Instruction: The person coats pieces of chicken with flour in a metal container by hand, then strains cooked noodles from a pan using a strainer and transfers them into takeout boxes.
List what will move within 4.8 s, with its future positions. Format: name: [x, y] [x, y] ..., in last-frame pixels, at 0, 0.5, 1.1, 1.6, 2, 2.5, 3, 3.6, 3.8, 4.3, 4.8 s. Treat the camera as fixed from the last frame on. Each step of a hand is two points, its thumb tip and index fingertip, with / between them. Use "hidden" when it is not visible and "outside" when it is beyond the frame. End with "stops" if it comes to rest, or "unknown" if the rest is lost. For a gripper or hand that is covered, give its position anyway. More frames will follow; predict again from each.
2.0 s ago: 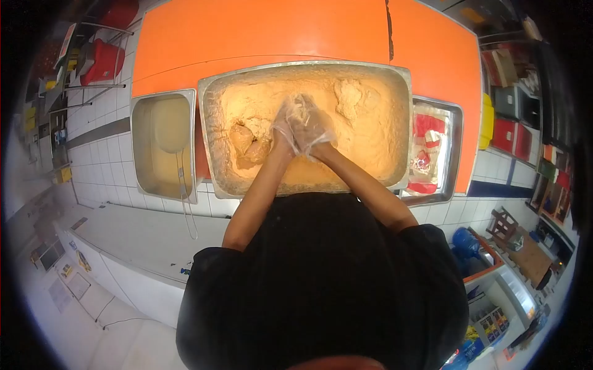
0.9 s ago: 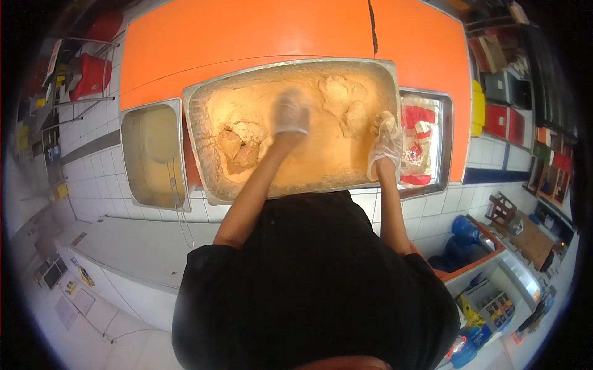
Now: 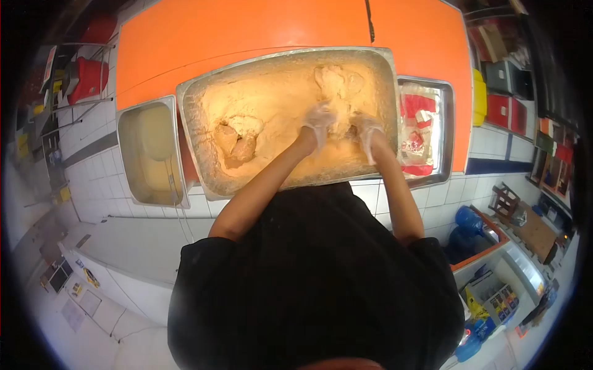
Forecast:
bunch of chicken pieces: [237, 141] [237, 141] [239, 142] [237, 144] [243, 143] [235, 139] [237, 133] [256, 112] [252, 115] [236, 108] [236, 108]
left hand: [339, 120]/[343, 112] [207, 108]/[204, 101] [225, 108]/[223, 106] [247, 104]/[237, 104] [252, 104]/[255, 107] [213, 149]/[206, 145] [211, 138]/[218, 130] [245, 127]/[249, 125] [258, 121]/[262, 124] [243, 161]/[238, 164] [273, 140]/[278, 140]
right hand: [358, 122]/[353, 120] [254, 134]/[251, 115] [258, 127]/[259, 107] [276, 159]/[278, 154] [264, 137]/[262, 139] [258, 126]/[264, 122] [235, 126]/[243, 121] [272, 129]/[277, 130] [270, 125]/[280, 130] [312, 142]/[327, 139] [291, 158]/[294, 157]

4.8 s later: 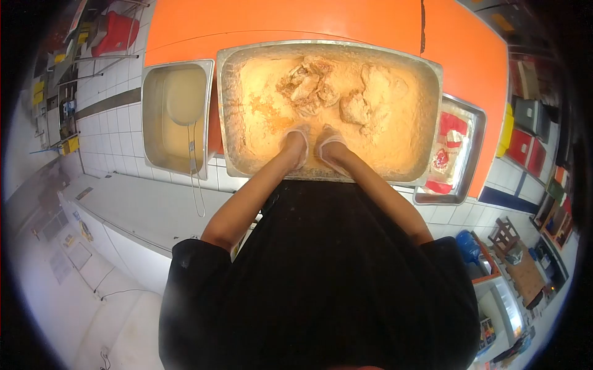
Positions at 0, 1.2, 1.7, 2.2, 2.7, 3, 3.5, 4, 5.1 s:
bunch of chicken pieces: [309, 85] [309, 85] [302, 128] [306, 123] [319, 133] [313, 130] [309, 120] [315, 107] [320, 92]
left hand: [306, 126]/[311, 127] [275, 79]/[267, 80] [292, 109]/[290, 107] [306, 87]/[298, 79] [320, 130]/[319, 118] [294, 95]/[293, 78] [302, 144]/[296, 141] [291, 108]/[286, 95] [298, 119]/[302, 108]
right hand: [321, 148]/[323, 147] [345, 82]/[345, 80] [329, 102]/[331, 106] [321, 81]/[333, 80] [331, 143]/[338, 125] [336, 130]/[341, 118] [328, 137]/[320, 124] [343, 124]/[355, 124] [340, 115]/[340, 114]

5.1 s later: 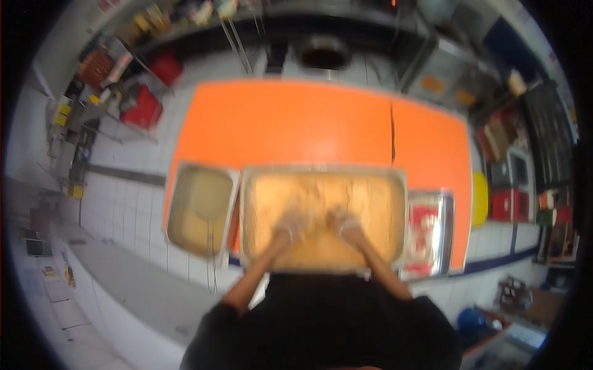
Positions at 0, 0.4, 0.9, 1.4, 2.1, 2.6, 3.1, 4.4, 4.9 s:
bunch of chicken pieces: [315, 205] [316, 208] [320, 206] [308, 213] [313, 234] [309, 230] [307, 235] [305, 221] [306, 223]
left hand: [299, 226]/[302, 218] [298, 251]/[292, 252] [318, 213]/[313, 210] [292, 196]/[288, 199] [289, 217]/[284, 221] [301, 204]/[306, 205] [296, 223]/[300, 225] [293, 189]/[301, 191] [300, 185]/[303, 188]
right hand: [331, 221]/[331, 221] [324, 253]/[328, 253] [330, 204]/[337, 189] [325, 190]/[326, 190] [336, 227]/[342, 225] [320, 211]/[318, 217] [317, 228]/[314, 232] [315, 212]/[315, 209] [318, 196]/[315, 195]

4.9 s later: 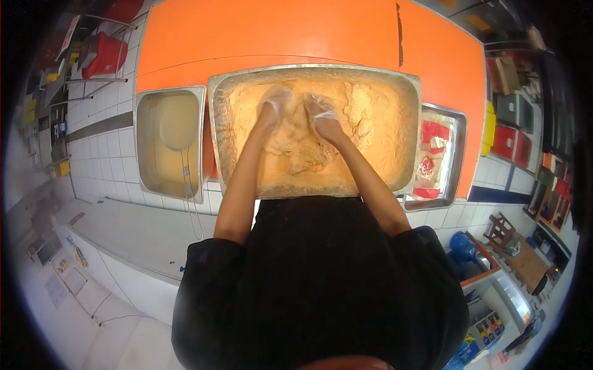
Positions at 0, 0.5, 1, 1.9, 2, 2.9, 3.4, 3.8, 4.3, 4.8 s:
bunch of chicken pieces: [296, 134] [293, 158] [292, 144] [298, 143] [297, 140] [295, 144] [293, 154] [291, 145] [300, 146] [301, 128]
left hand: [285, 91]/[290, 93] [269, 136]/[267, 137] [271, 123]/[273, 118] [297, 107]/[295, 101] [295, 98]/[297, 96] [273, 131]/[269, 128] [289, 146]/[289, 147] [285, 108]/[285, 106] [291, 147]/[293, 148] [287, 102]/[289, 96]
right hand: [309, 103]/[305, 101] [325, 144]/[326, 144] [316, 122]/[309, 120] [308, 109]/[309, 112] [313, 108]/[307, 115] [327, 137]/[330, 139] [296, 166]/[307, 163] [325, 137]/[336, 139] [314, 148]/[308, 148] [304, 116]/[304, 120]

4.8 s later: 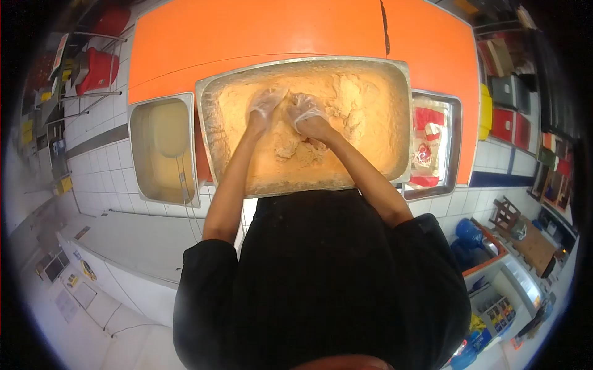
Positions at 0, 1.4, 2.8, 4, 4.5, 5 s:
bunch of chicken pieces: [291, 125] [292, 160] [302, 139] [306, 139] [300, 135] [295, 137]
left hand: [275, 100]/[278, 94] [275, 159]/[269, 145] [270, 125]/[280, 126] [269, 135]/[264, 129] [297, 123]/[288, 110] [273, 101]/[269, 93]
right hand: [292, 113]/[294, 117] [307, 156]/[316, 160] [325, 119]/[325, 120] [340, 133]/[342, 130] [320, 131]/[312, 125] [303, 114]/[303, 110]

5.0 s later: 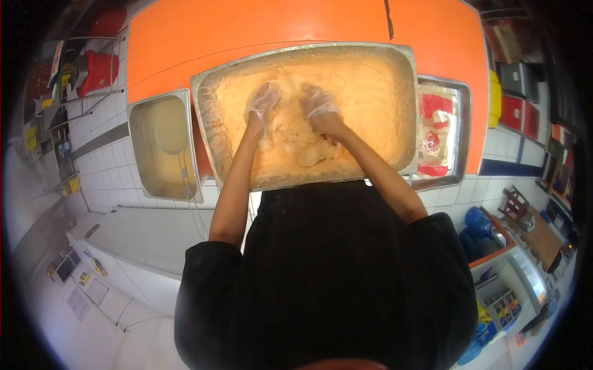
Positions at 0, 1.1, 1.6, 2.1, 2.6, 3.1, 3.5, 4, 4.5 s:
bunch of chicken pieces: [296, 128] [305, 131] [288, 132] [274, 118] [285, 117] [287, 111] [277, 129] [279, 128] [289, 129]
left hand: [272, 92]/[267, 83] [265, 118]/[257, 106] [257, 126]/[254, 121] [251, 111]/[266, 108] [254, 99]/[271, 98] [256, 85]/[256, 84] [239, 104]/[253, 107] [249, 101]/[268, 99] [261, 116]/[273, 114]
right hand: [304, 103]/[304, 99] [355, 136]/[358, 124] [320, 118]/[313, 118] [272, 138]/[269, 134] [297, 92]/[301, 101] [301, 80]/[299, 83] [308, 105]/[313, 103] [283, 102]/[278, 103] [312, 114]/[313, 124]

